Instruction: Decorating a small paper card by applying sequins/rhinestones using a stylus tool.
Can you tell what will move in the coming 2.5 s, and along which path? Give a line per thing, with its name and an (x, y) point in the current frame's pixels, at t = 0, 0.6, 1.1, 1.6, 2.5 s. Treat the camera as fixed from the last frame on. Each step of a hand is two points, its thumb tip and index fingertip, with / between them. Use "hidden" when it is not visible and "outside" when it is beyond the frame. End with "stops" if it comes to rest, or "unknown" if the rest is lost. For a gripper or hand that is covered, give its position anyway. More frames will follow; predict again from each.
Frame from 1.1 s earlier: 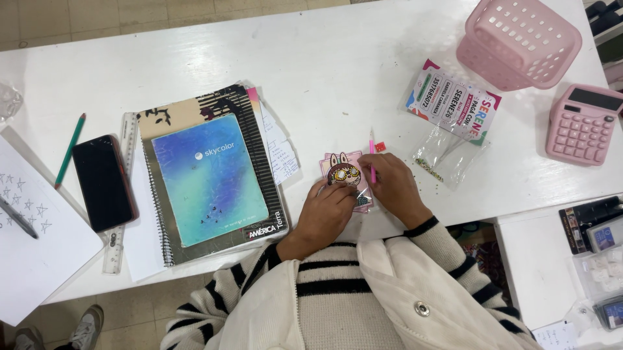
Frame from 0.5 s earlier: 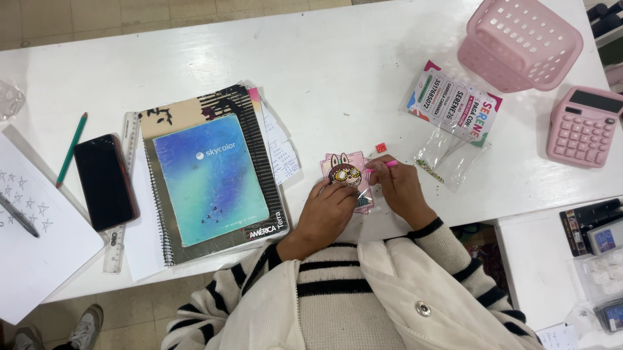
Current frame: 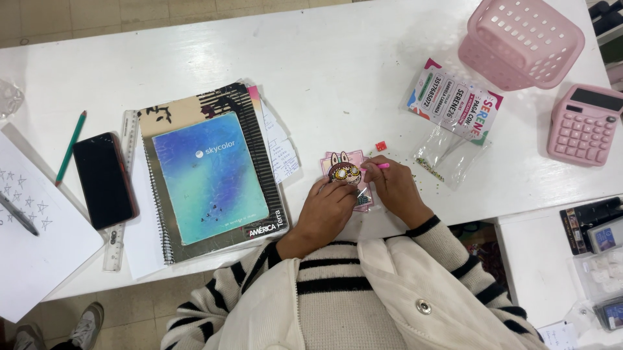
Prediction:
right hand: (369, 164)/(365, 165) (374, 159)/(367, 166) (375, 155)/(367, 165) stops

